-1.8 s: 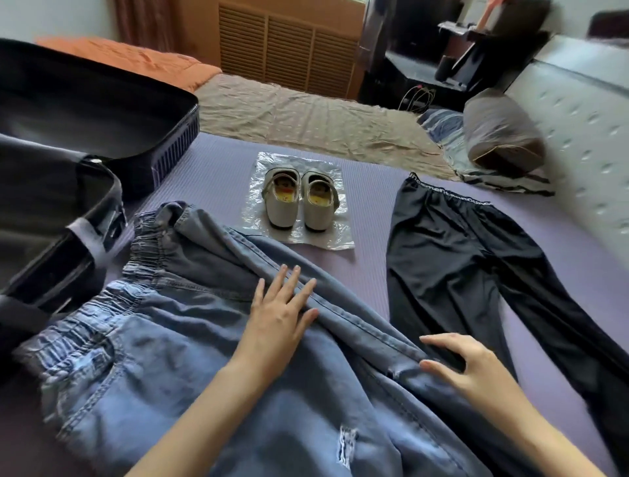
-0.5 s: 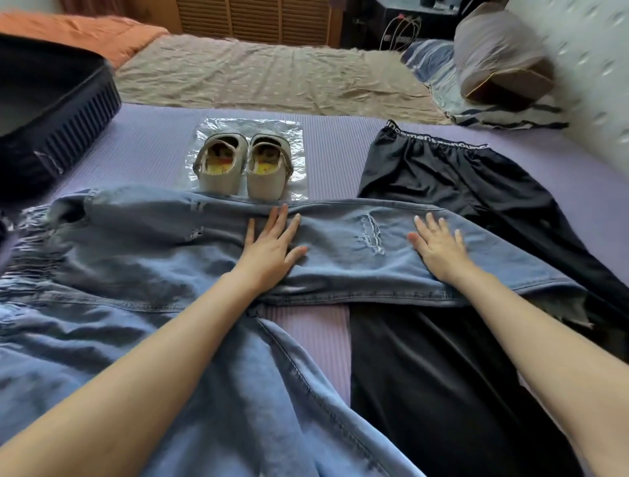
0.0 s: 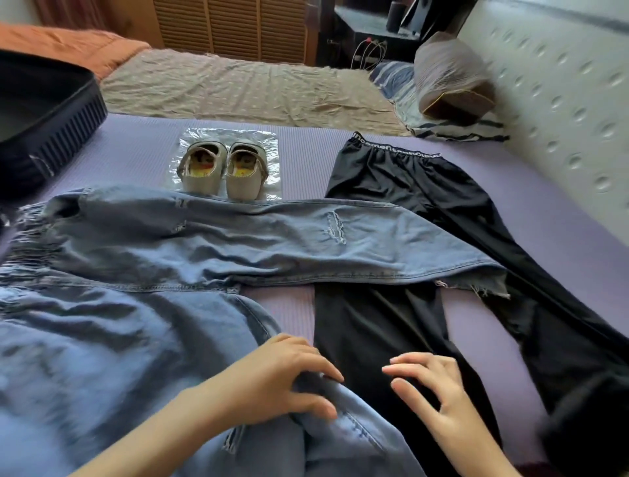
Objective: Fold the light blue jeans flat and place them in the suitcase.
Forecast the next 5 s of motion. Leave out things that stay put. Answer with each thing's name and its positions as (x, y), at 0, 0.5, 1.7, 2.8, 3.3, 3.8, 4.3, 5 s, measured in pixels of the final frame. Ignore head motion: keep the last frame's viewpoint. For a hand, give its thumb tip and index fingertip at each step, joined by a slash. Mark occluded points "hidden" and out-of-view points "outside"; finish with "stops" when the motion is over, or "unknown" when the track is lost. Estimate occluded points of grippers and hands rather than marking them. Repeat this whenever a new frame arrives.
light blue jeans: (221, 300) (231, 318) (244, 301) (246, 295) (246, 280) (245, 282) (245, 281) (252, 279)
left hand: (341, 411)/(351, 375) (372, 357)/(366, 357) (327, 300)/(328, 292) (254, 290)/(252, 270) (207, 266)/(207, 256) (342, 291)/(323, 249) (341, 290)/(322, 263) (381, 265)/(366, 237)
right hand: (394, 389)/(379, 370) outside (479, 325)/(484, 321) (398, 281)/(399, 264) (340, 272)/(340, 271) (441, 262)/(458, 239) (521, 249)/(518, 243) (499, 257)/(507, 262)

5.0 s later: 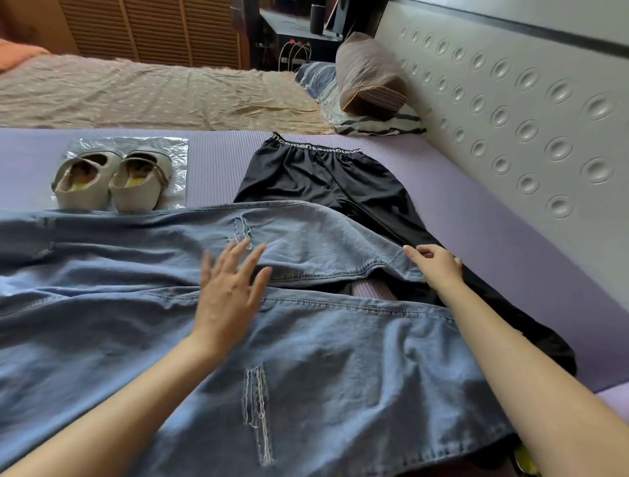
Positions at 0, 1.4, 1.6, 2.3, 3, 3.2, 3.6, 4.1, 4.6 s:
light blue jeans: (143, 300) (169, 305) (168, 305) (165, 305) (167, 300) (157, 301) (147, 305) (102, 328) (86, 328)
left hand: (269, 269)/(261, 240) (296, 272)/(296, 255) (295, 273)/(296, 256) (295, 273)/(297, 256) (294, 273)/(296, 246) (254, 311)/(258, 287) outside/(8, 367) outside outside
right hand: (406, 245)/(417, 249) (420, 206)/(424, 196) (417, 236)/(411, 226) (415, 211)/(425, 208) (324, 295)/(336, 266) (323, 303)/(332, 272) (295, 290)/(318, 260) (64, 414)/(116, 334) outside/(43, 337)

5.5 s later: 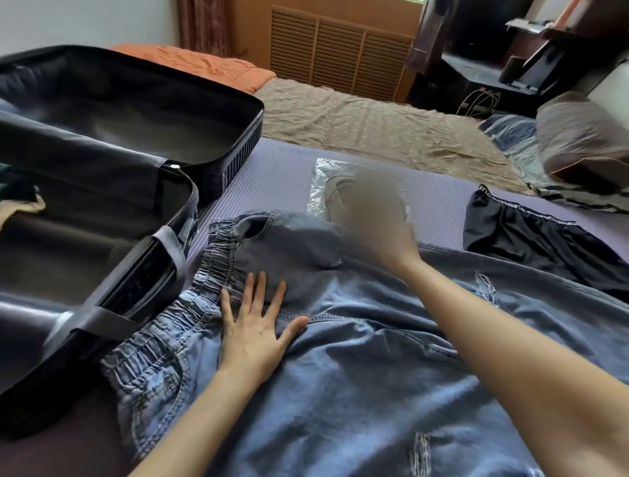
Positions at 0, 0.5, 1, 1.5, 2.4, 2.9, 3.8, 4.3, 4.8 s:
light blue jeans: (413, 344) (417, 341) (424, 351) (421, 346) (455, 439) (462, 465) (451, 468) outside outside
left hand: (303, 320)/(282, 275) (366, 359)/(355, 310) (271, 263)/(279, 258) (280, 246)/(199, 222) (206, 390)/(160, 331) (142, 401)/(128, 363) outside/(276, 446) outside outside
right hand: (361, 239)/(371, 223) (392, 186)/(394, 184) (371, 248)/(369, 238) (364, 397)/(356, 385) outside outside outside outside outside

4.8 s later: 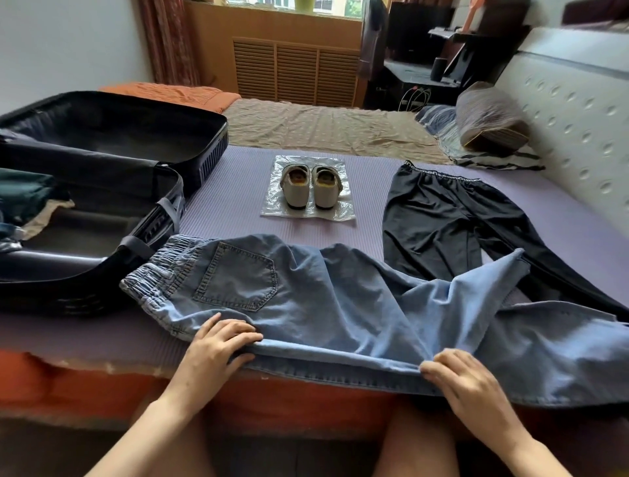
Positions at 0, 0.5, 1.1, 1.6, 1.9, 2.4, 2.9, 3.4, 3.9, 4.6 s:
left hand: (255, 350)/(260, 336) (254, 352)/(260, 334) (282, 307)/(287, 299) (368, 328)/(359, 287) (378, 332)/(363, 290) (398, 342)/(380, 297) (447, 381)/(439, 356) (444, 358)/(438, 358) (445, 355)/(441, 313) (456, 364)/(450, 360)
right hand: (430, 363)/(425, 366) (427, 376)/(423, 377) (428, 341)/(420, 338) (473, 315)/(496, 300) (493, 313)/(504, 306) (557, 325)/(569, 311) (585, 334)/(603, 339) outside (623, 345)/outside outside

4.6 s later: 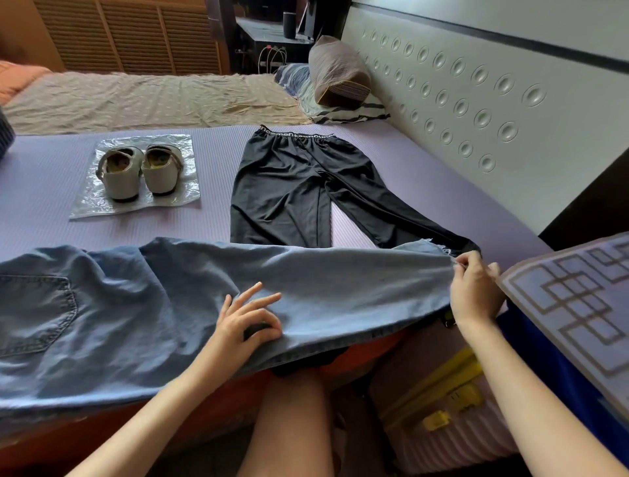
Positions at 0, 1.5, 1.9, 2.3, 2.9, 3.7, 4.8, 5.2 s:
light blue jeans: (192, 315) (190, 313) (190, 308) (191, 311) (202, 306) (211, 304) (204, 306) (200, 304)
left hand: (281, 328)/(282, 324) (279, 307)/(277, 272) (278, 308)/(277, 272) (277, 306)/(276, 272) (238, 247)/(231, 225) (200, 279)/(181, 255) (101, 251)/(90, 256) (55, 261)/(43, 272)
right hand: (462, 264)/(462, 263) (410, 240)/(417, 238) (385, 290)/(380, 281) (424, 244)/(425, 250) (434, 210)/(441, 196) (353, 245)/(367, 223) (206, 231)/(214, 230) (208, 230)/(217, 231)

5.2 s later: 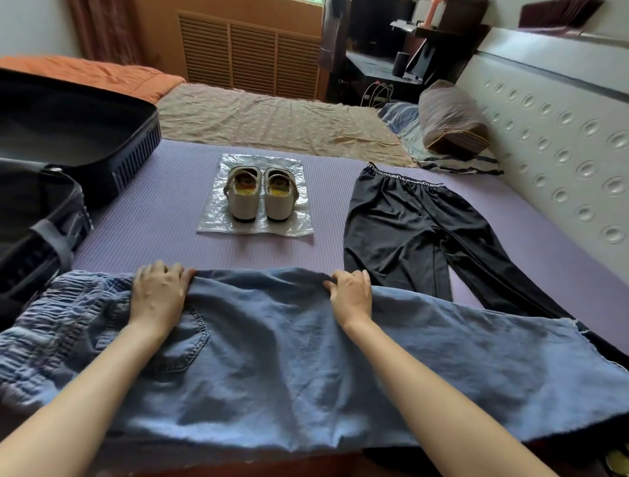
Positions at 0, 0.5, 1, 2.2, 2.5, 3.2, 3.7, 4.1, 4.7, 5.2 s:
light blue jeans: (305, 354) (305, 353) (304, 353) (275, 366) (274, 366) (280, 364) (267, 382) (268, 379) (259, 383) (265, 379)
left hand: (185, 276)/(173, 285) (139, 283)/(136, 283) (119, 272)/(104, 266) (2, 418)/outside (2, 382)/outside (55, 353)/(55, 344) (52, 359)/(59, 348) outside/(36, 346) outside/(5, 370) (68, 373)/(50, 342)
right hand: (329, 276)/(334, 278) (240, 319)/(251, 279) (235, 323)/(253, 279) outside/(169, 403) (111, 472)/(121, 410) (88, 470)/(120, 400) (73, 437)/(84, 363) outside/(43, 353) outside/(31, 348) outside/(82, 295)

